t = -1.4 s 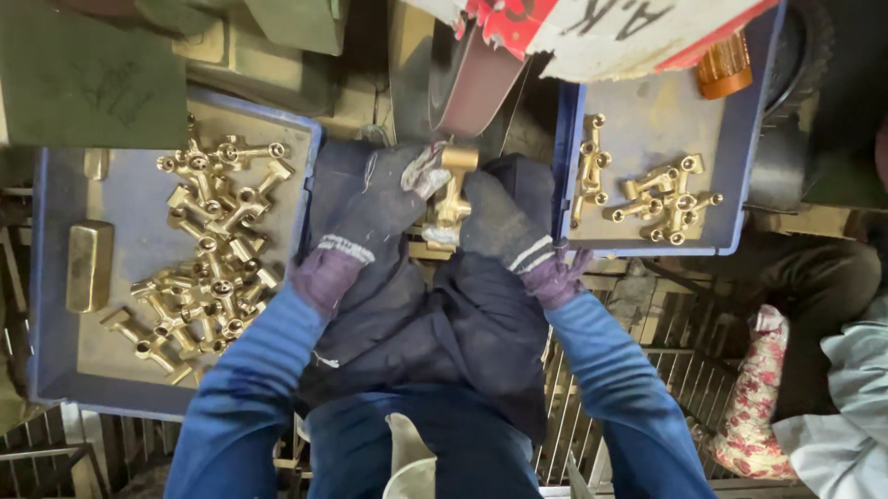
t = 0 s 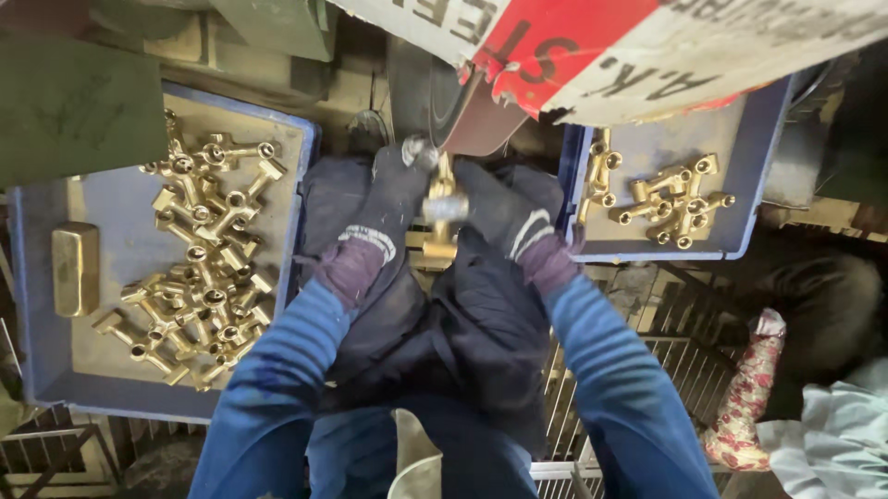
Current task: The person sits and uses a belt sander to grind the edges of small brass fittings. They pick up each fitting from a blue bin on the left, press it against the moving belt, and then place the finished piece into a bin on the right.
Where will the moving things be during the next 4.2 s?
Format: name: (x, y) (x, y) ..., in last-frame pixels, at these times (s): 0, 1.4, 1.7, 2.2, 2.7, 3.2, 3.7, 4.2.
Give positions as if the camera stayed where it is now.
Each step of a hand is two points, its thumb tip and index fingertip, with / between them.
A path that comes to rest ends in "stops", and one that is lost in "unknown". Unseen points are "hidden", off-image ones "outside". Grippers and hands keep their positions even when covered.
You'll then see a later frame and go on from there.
brass cross-shaped fitting: (443, 198) (465, 273) (456, 295) (446, 208) (440, 216) (445, 192) (446, 212) (448, 182)
left hand: (443, 136)/(432, 133) (425, 295)/(416, 250) (442, 272)/(451, 229) (447, 164)/(441, 148) (437, 166)/(436, 164) (435, 148)/(440, 153) (447, 169)/(446, 149) (439, 145)/(438, 154)
right hand: (433, 215)/(427, 163) (450, 313)/(460, 250) (432, 319)/(436, 264) (424, 228)/(439, 183) (426, 234)/(414, 182) (446, 201)/(439, 163) (424, 237)/(431, 189) (435, 193)/(424, 171)

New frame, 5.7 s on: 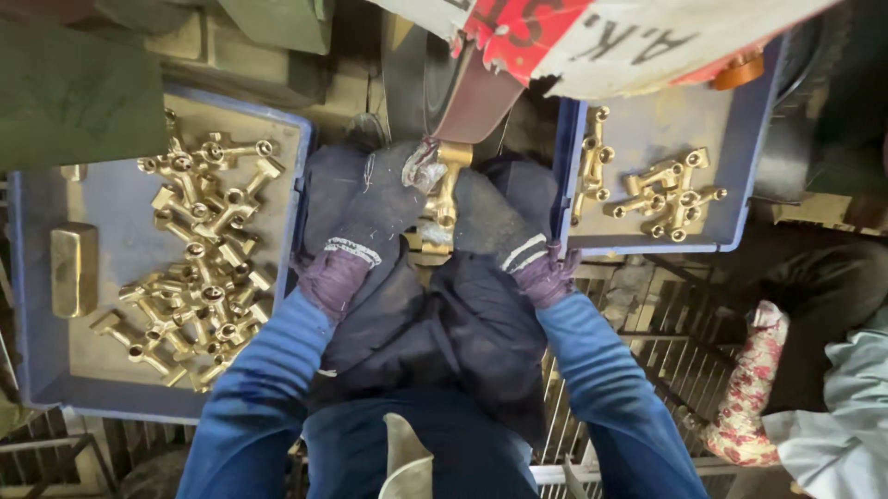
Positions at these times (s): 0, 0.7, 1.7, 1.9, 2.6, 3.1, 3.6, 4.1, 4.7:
brass cross-shaped fitting: (441, 205) (441, 204) (454, 210) (481, 234) (526, 160) (512, 147) (510, 147) (516, 220) (526, 162)
left hand: (443, 162)/(442, 137) (432, 157)/(433, 159) (437, 193)/(434, 152) (423, 251)/(411, 206) (467, 207)/(464, 177) (477, 172)/(475, 157) (466, 169)/(463, 158) (457, 239)/(437, 175) (468, 203)/(461, 171)
right hand: (429, 216)/(428, 168) (434, 208)/(421, 179) (427, 224)/(436, 175) (444, 242)/(479, 198) (543, 161)/(542, 140) (513, 155)/(547, 105) (500, 180)/(509, 145) (499, 236)/(509, 201) (544, 166)/(542, 141)

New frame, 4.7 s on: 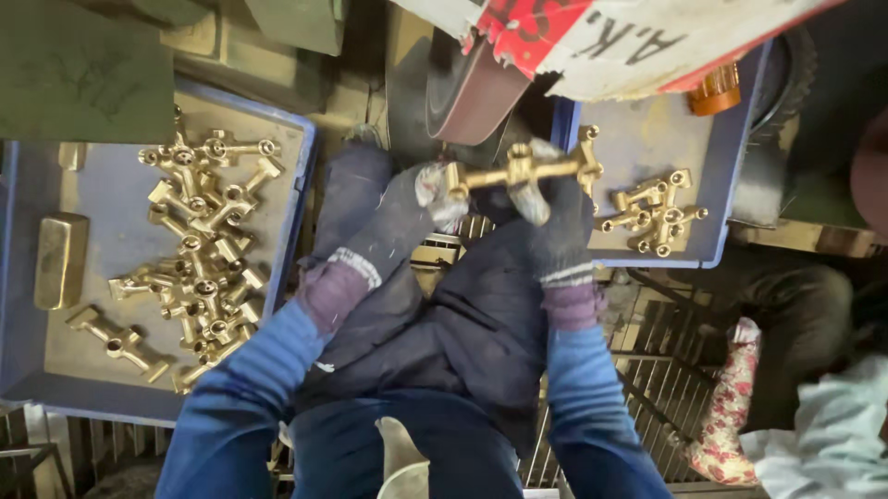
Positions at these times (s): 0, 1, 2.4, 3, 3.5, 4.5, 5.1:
brass cross-shaped fitting: (522, 171) (511, 170) (521, 180) (511, 153) (513, 172) (521, 158) (512, 153)
left hand: (465, 208)/(459, 178) (467, 169)/(463, 160) (461, 217)/(458, 183) (469, 171)/(474, 157) (466, 171)/(462, 159) (470, 201)/(467, 175) (470, 174)/(470, 163)
right hand: (539, 175)/(537, 152) (503, 171)/(508, 152) (552, 173)/(539, 161) (509, 168)/(525, 132) (477, 188)/(499, 158) (527, 169)/(534, 141) (521, 171)/(541, 141)

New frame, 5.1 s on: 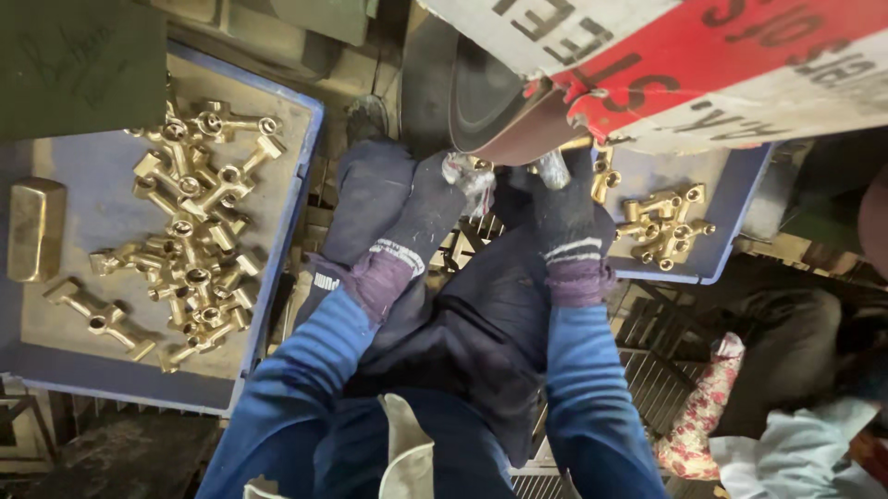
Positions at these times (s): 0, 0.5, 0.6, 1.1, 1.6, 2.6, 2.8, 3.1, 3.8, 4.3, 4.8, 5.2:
brass cross-shaped fitting: (534, 157) (525, 175) (528, 190) (127, 257) hidden hidden hidden hidden hidden hidden hidden hidden
brass cross-shaped fitting: hidden hidden hidden hidden hidden (733, 262) (820, 308) (585, 249) (502, 278) (462, 288) (452, 211) (448, 216)
left hand: (488, 175)/(489, 163) (487, 167)/(488, 155) (482, 177)/(484, 159) (159, 266)/(150, 246) (316, 299)/(299, 256) (353, 268)/(333, 214) (393, 265)/(391, 217) (417, 283)/(410, 226) (419, 263)/(407, 206) (455, 252)/(472, 215) (462, 166)/(462, 141) (460, 163)/(461, 146)
right hand: (540, 175)/(565, 145) (500, 195)/(531, 164) (492, 214)/(527, 181) (411, 335)/(409, 298) (529, 286)/(532, 263) (744, 272)/(754, 247) (879, 376)/(872, 325) (589, 272)/(596, 230) (476, 291)/(493, 238) (439, 312)/(438, 261) (425, 230)/(422, 184) (426, 223)/(424, 170)

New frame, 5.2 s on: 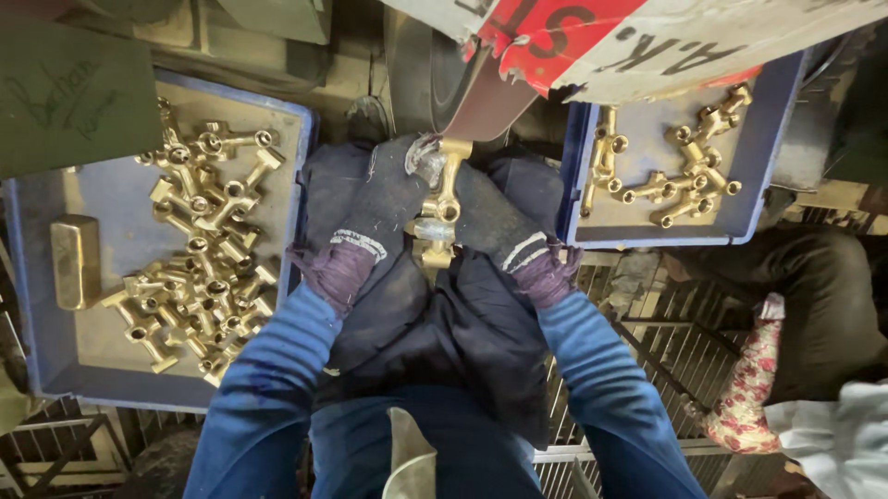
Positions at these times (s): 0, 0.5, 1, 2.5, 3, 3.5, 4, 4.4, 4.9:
brass cross-shaped fitting: (443, 205) (443, 194) (447, 160) (467, 321) (462, 316) (458, 212) (444, 208) (447, 197) (447, 162)
left hand: (448, 150)/(448, 133) (436, 139)/(427, 133) (436, 114)/(440, 121) (454, 303)/(462, 257) (445, 281)/(447, 228) (456, 176)/(451, 147) (448, 152)/(445, 141) (438, 146)/(436, 152) (437, 118)/(443, 132)
right hand: (421, 215)/(413, 163) (430, 195)/(421, 164) (433, 169)/(429, 135) (432, 349)/(462, 263) (448, 349)/(441, 276) (445, 224)/(449, 179) (427, 229)/(421, 169) (440, 203)/(427, 169) (456, 178)/(445, 147)

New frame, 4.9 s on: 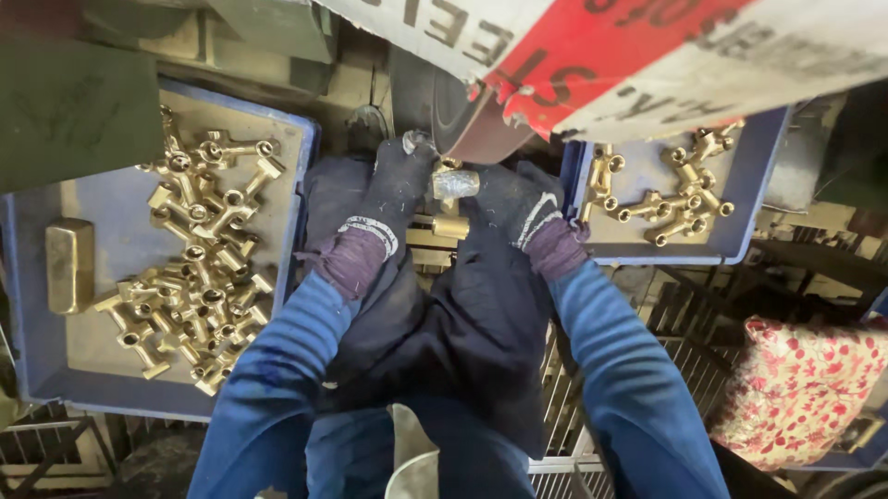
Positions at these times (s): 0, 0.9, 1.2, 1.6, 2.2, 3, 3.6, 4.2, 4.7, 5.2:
brass cross-shaped fitting: (447, 177) (478, 293) (471, 267) (458, 266) (440, 213) (457, 222) (441, 221) (445, 196) (444, 214) (442, 229)
left hand: (438, 135)/(443, 149) (470, 333)/(478, 295) (431, 316)/(427, 270) (452, 237)/(462, 193) (437, 162)/(435, 148) (459, 186)/(457, 155) (428, 176)/(434, 161) (435, 153)/(439, 157) (446, 156)/(443, 143) (465, 233)/(426, 182)
right hand: (455, 193)/(445, 162) (458, 284)/(476, 218) (453, 307)/(463, 247) (434, 286)/(451, 230) (416, 236)/(415, 168) (440, 244)/(446, 191) (426, 236)/(415, 180) (467, 216)/(455, 168) (423, 234)/(417, 169) (440, 249)/(463, 204)

